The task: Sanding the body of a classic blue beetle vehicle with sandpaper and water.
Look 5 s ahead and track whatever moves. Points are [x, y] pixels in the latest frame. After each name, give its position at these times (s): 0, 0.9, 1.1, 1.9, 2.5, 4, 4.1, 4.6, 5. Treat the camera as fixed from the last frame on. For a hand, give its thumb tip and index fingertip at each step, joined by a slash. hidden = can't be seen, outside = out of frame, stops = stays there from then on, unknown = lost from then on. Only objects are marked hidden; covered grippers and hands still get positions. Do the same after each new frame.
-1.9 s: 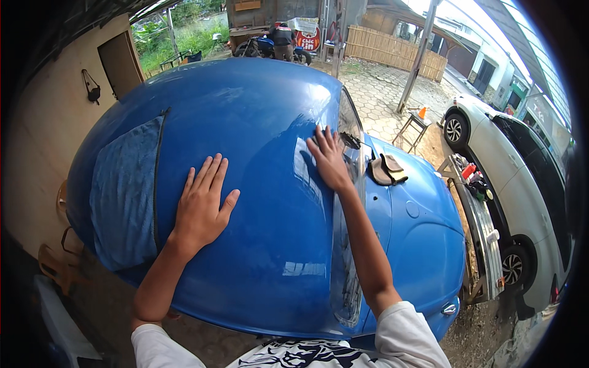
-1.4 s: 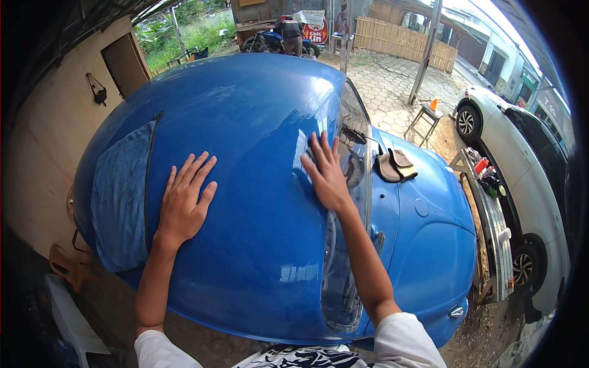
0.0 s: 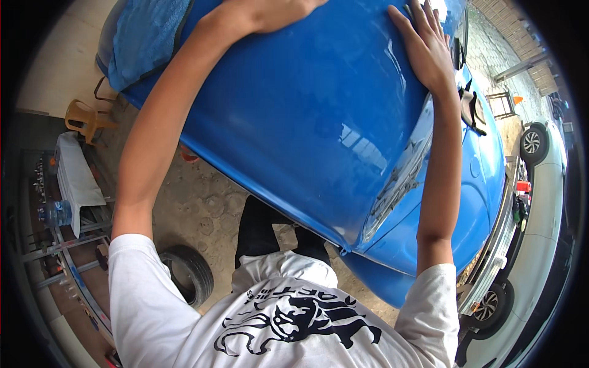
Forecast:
folded grey-green sandpaper: hidden [437, 33] [422, 48] [442, 17] [430, 7] outside outside outside outside
left hand: outside [341, 39]/outside [333, 38]/outside outside outside outside outside outside outside
right hand: [397, 11]/[420, 2] [410, 21]/[443, 25] [391, 40]/[428, 34] [423, 5]/[440, 5] [414, 1]/[433, 3] outside outside outside outside

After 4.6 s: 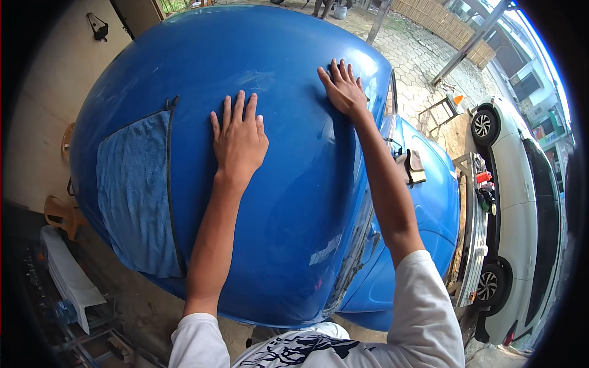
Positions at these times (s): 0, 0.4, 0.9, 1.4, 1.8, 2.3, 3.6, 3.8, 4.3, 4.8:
folded grey-green sandpaper: [341, 81] [331, 92] [305, 127] [342, 81] [339, 89] [320, 102] [316, 139] [314, 140] [313, 140] [303, 161]
left hand: [256, 118]/[250, 97] [251, 120]/[243, 99] [235, 123]/[227, 101] [253, 121]/[244, 99] unknown
right hand: [315, 80]/[332, 64] [304, 96]/[328, 75] [284, 127]/[300, 93] [304, 93]/[320, 68] [303, 95]/[319, 71] [304, 112]/[315, 93] [308, 157]/[316, 137] [292, 158]/[305, 128] [289, 156]/[304, 124] [289, 172]/[290, 143]

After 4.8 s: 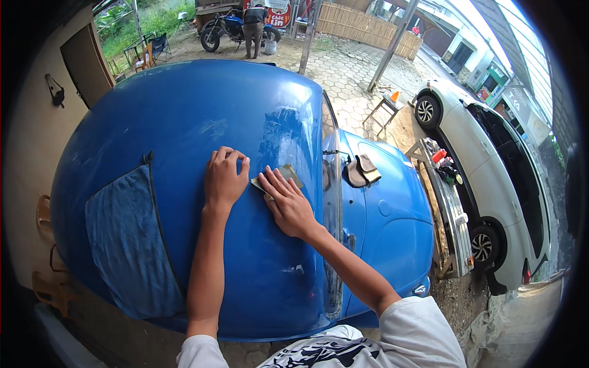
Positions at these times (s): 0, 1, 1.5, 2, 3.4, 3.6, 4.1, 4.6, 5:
folded grey-green sandpaper: [277, 180] [296, 107] [273, 139] [273, 158] [294, 128] [314, 101] [271, 115] [268, 157] [279, 169]
left hand: [247, 158]/[243, 156] [263, 159]/[257, 138] [242, 161]/[233, 143] [239, 161]/[229, 143] [257, 166]/[245, 147] unknown
right hand: [267, 192]/[263, 168] [288, 114]/[286, 101] [271, 143]/[268, 125] [266, 165]/[259, 144] [298, 132]/[294, 117] [305, 110]/[302, 98] [268, 128]/[264, 113] [266, 166]/[257, 146] [279, 177]/[270, 158]

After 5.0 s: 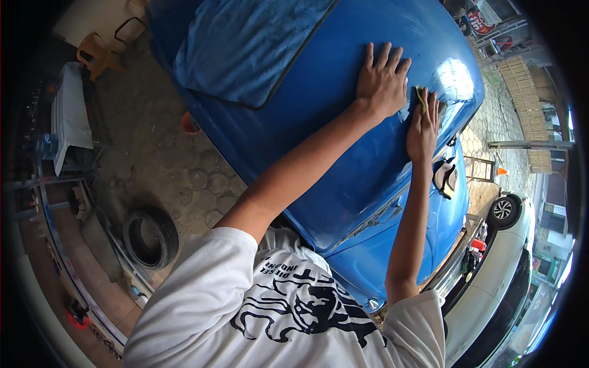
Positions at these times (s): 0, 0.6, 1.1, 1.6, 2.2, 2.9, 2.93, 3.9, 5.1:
folded grey-green sandpaper: [428, 101] [448, 112] [423, 131] [393, 167] [442, 139] [460, 105] [468, 105] [444, 78] [443, 59]
left hand: [407, 78]/[409, 60] [386, 117]/[390, 92] [375, 116]/[382, 90] [360, 116]/[367, 89] [372, 106]/[385, 89] [403, 67]/[411, 55] [404, 69]/[411, 56] [395, 73]/[401, 56] [390, 58]/[391, 39]
right hand: [423, 105]/[428, 88] [433, 115]/[441, 99] [413, 138]/[426, 122] [382, 166]/[398, 149] [426, 138]/[439, 126] [441, 104]/[448, 91] [450, 101]/[457, 90] [445, 85]/[442, 69] [438, 68]/[439, 53]

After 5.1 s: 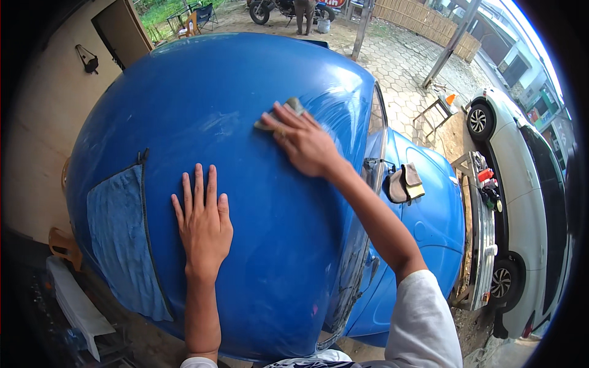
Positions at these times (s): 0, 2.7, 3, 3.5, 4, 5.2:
folded grey-green sandpaper: [280, 116] outside outside [215, 325] [199, 295] [180, 283]
left hand: [223, 195]/[213, 168] outside [209, 367]/[211, 367] [200, 365]/[202, 365] [177, 352]/[178, 351] [175, 328]/[175, 325]
right hand: [282, 134]/[272, 114] outside outside [215, 329]/[221, 323] [198, 298]/[202, 296] [179, 285]/[185, 285]

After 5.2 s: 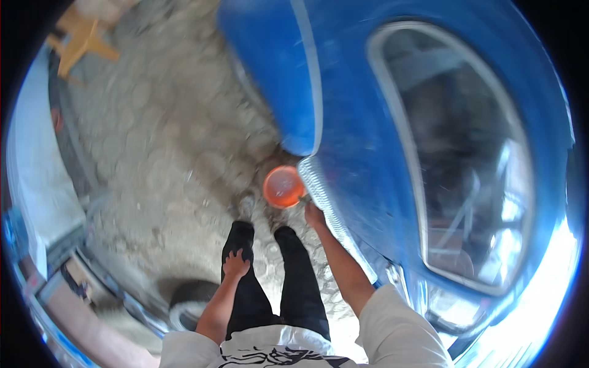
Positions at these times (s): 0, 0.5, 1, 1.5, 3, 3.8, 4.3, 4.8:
folded grey-green sandpaper: [305, 200] [333, 308] [287, 331] [308, 332] [399, 329] stops
left hand: [248, 260]/[241, 250] [200, 184]/[200, 180] [354, 283]/[349, 278] [371, 300]/[369, 296] [408, 324]/[413, 324] stops
right hand: [306, 205]/[308, 206] [338, 313]/[332, 308] [291, 338]/[288, 332] [310, 337]/[311, 330] [403, 327]/[400, 328] [401, 328]/[398, 328] [404, 326]/[401, 327] [404, 326]/[402, 325]

